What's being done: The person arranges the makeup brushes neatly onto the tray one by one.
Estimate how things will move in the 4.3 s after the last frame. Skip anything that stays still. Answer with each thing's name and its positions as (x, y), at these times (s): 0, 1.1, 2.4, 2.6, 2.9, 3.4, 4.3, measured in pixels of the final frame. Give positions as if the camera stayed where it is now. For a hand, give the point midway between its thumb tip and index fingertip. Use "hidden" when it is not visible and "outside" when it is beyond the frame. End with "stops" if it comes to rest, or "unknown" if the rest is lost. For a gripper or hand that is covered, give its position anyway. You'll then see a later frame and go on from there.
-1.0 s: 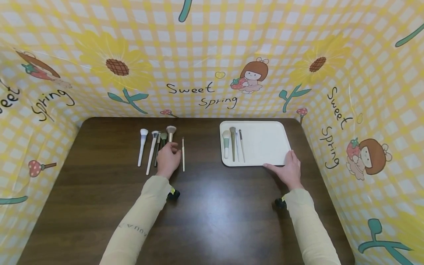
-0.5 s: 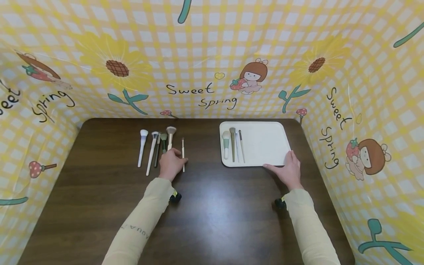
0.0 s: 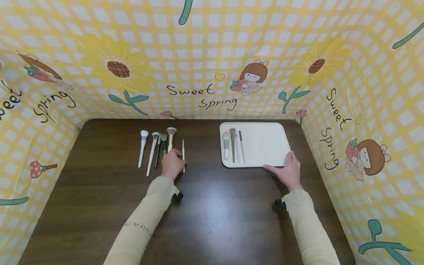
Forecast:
thin cream eyeshadow brush: (184, 155) (184, 155) (189, 136) (190, 136) (192, 136) (197, 136) (211, 137)
left hand: (178, 158) (180, 162) (183, 146) (184, 146) (185, 147) (191, 146) (204, 147)

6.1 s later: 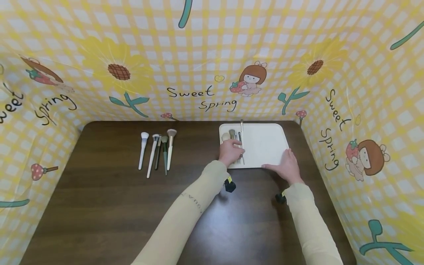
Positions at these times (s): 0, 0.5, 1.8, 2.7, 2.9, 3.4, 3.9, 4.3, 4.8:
thin cream eyeshadow brush: (242, 138) (249, 140) (245, 146) stops
left hand: (235, 147) (243, 150) (238, 152) (234, 132) (230, 128) (216, 122) (197, 124) (184, 131) (173, 143)

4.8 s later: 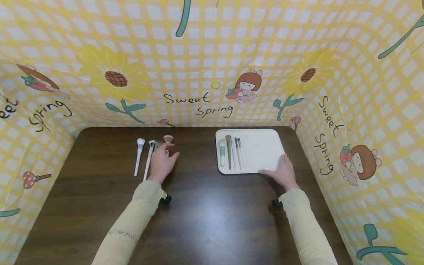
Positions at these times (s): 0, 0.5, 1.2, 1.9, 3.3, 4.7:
large cream powder brush with gold ferrule: (167, 150) (167, 154) (169, 155) (175, 153) (196, 149) (213, 145)
left hand: (170, 148) (162, 153) (162, 154) (170, 155) (190, 149) (206, 151)

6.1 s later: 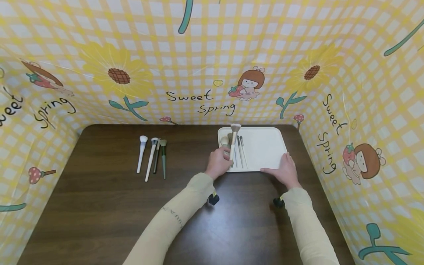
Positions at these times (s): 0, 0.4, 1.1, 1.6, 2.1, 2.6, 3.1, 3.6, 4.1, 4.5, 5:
large cream powder brush with gold ferrule: (233, 145) (239, 147) (245, 145) (246, 146) stops
left hand: (224, 156) (230, 160) (240, 156) (241, 151) (244, 155) (247, 160) (246, 161) (244, 162) (243, 159) (240, 146) (234, 140)

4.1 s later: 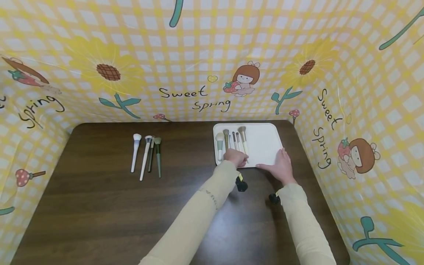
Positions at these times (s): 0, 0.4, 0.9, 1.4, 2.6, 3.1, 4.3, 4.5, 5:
left hand: (239, 156) (235, 143) (229, 137) (212, 132) (188, 141) (171, 151) (154, 162) (155, 163) (158, 163)

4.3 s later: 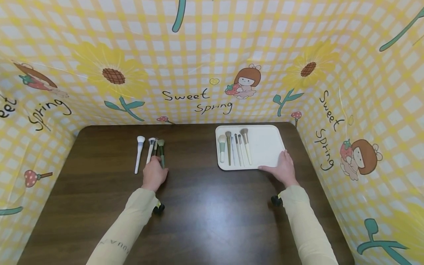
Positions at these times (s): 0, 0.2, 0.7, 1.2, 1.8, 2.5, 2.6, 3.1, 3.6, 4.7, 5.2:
dark green makeup brush: (162, 158) (163, 158) (166, 156) (170, 151) (179, 150) (195, 148) (197, 148) (208, 147) (222, 148) (238, 148) (240, 149)
left hand: (157, 163) (158, 164) (161, 164) (164, 161) (171, 162) (186, 161) (189, 160) (200, 160) (213, 164) (229, 166) (232, 167)

